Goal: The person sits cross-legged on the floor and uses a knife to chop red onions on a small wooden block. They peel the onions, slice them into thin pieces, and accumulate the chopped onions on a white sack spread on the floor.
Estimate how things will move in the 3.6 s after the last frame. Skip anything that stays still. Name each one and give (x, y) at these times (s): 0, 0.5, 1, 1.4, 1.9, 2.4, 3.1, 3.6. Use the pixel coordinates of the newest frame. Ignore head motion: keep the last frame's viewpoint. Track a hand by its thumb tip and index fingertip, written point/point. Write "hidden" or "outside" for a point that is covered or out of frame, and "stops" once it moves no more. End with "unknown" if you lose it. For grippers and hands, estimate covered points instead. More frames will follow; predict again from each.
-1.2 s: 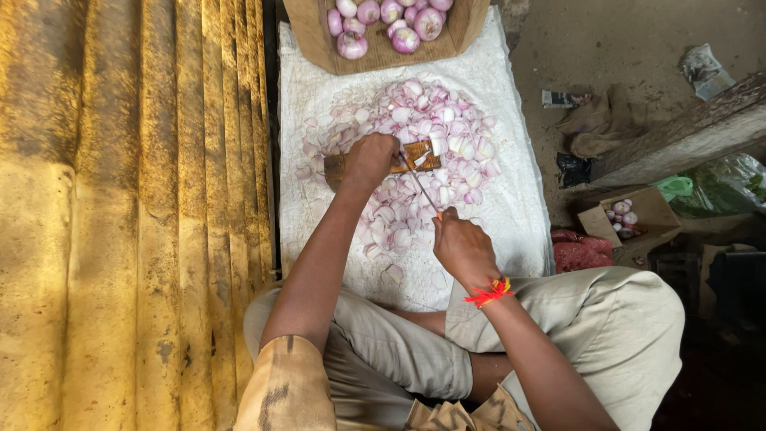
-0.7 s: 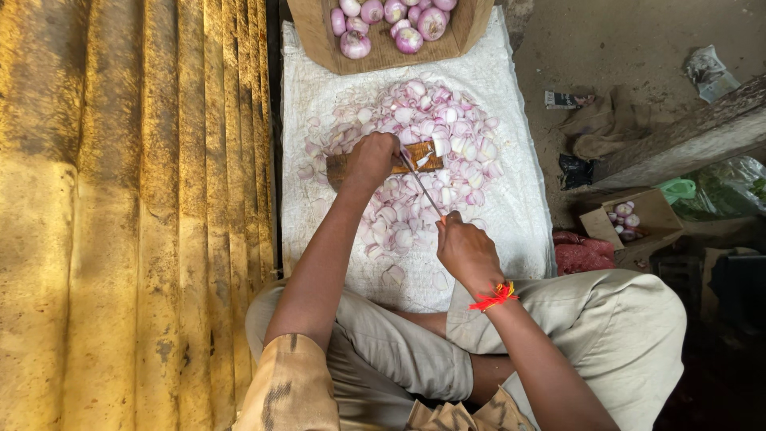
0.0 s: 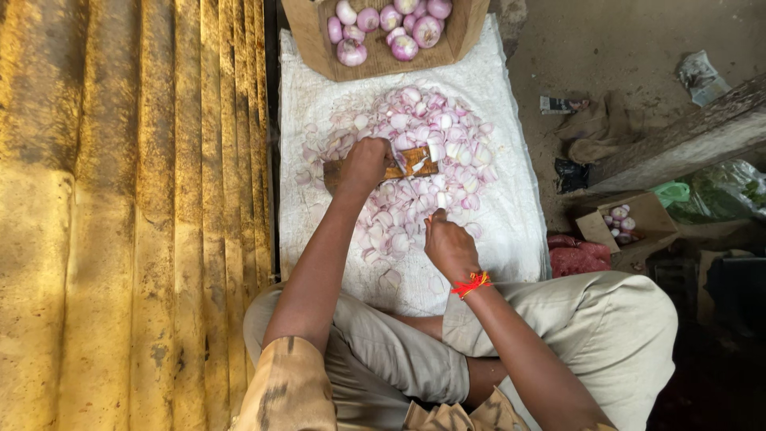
knife with orange handle: (416, 194) (416, 195) (415, 192) (414, 198) (389, 203) (433, 159) (436, 149) (421, 185)
red onion piece: (389, 157) (391, 160) (384, 156) (381, 160) (339, 138) hidden hidden hidden
left hand: (387, 161)/(389, 160) (382, 161)/(386, 160) (381, 161)/(385, 158) (379, 161)/(383, 156) (342, 138)/(347, 133) (328, 108)/(326, 104) (324, 106)/(323, 104) (348, 111)/(348, 108)
right hand: (428, 221)/(440, 225) (427, 226)/(438, 233) (432, 229)/(443, 236) (425, 229)/(437, 231) (419, 235)/(430, 237) (458, 191)/(468, 191) (468, 168)/(479, 169) (460, 209)/(470, 210)

